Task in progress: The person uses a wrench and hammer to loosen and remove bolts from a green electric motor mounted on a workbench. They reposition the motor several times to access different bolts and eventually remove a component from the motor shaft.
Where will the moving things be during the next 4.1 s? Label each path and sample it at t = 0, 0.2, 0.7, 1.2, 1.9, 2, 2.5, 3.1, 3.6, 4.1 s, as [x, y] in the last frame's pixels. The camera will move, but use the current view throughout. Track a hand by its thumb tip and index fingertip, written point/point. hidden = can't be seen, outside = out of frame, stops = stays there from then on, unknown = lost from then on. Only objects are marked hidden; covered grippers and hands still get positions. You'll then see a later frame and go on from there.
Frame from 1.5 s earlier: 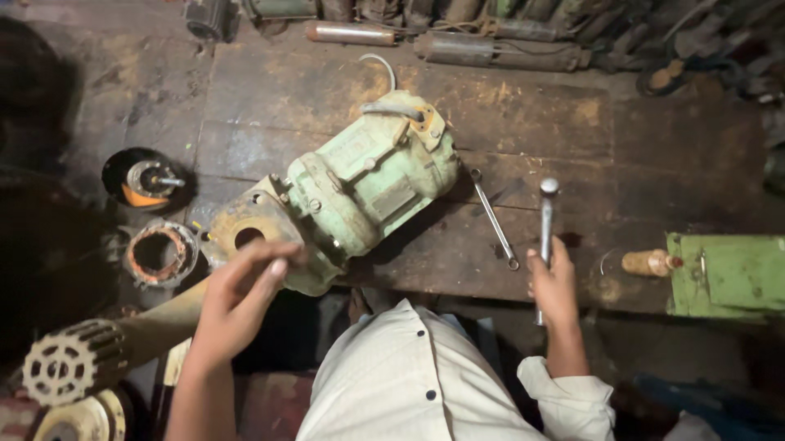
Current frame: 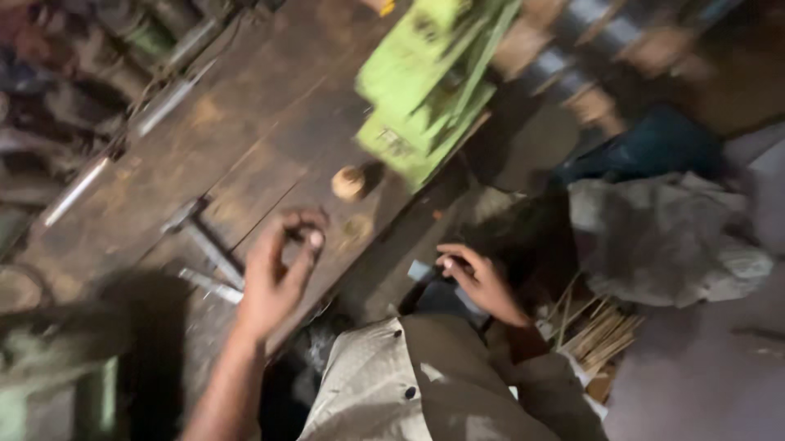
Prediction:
left hand: [312, 242]/[310, 223] [332, 67]/[308, 45] [237, 139]/[257, 135] [236, 218]/[249, 212] [302, 255]/[306, 255] [306, 245]/[310, 246] [301, 247]/[306, 251] [283, 195]/[291, 196] [140, 241]/[151, 249] [225, 324]/[238, 332]
right hand: [449, 264]/[442, 249] [520, 227]/[509, 213] [512, 119]/[501, 114] [473, 67]/[463, 71] outside outside outside [72, 111]/[77, 115] [69, 198]/[75, 207] [125, 258]/[121, 277]

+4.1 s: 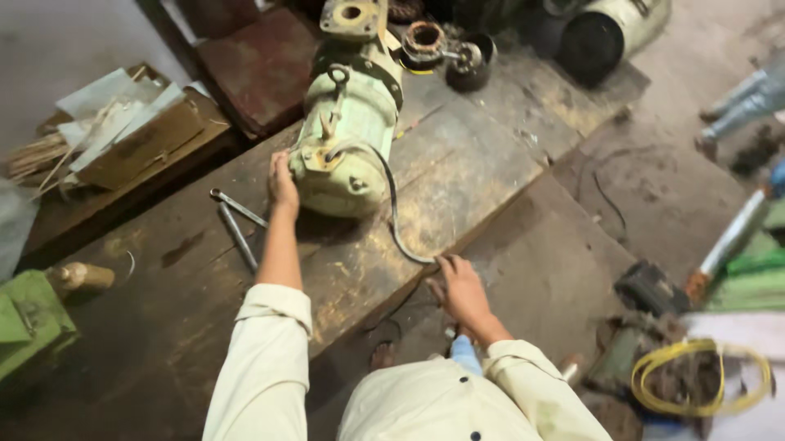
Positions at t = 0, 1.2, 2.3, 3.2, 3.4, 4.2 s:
grey motor power cable: [394, 208] [489, 100] [578, 78] [523, 62] [566, 5] [543, 91]
left hand: [281, 153]/[291, 150] [432, 171]/[422, 157] [528, 137]/[519, 97] [561, 13]/outside [606, 135]/[635, 116] [593, 175]/[602, 150]
right hand: [429, 283]/[437, 257] [572, 159]/[576, 144] [660, 110]/[649, 111] [582, 164]/[564, 166] [593, 181]/[577, 184] [645, 211]/[650, 208]

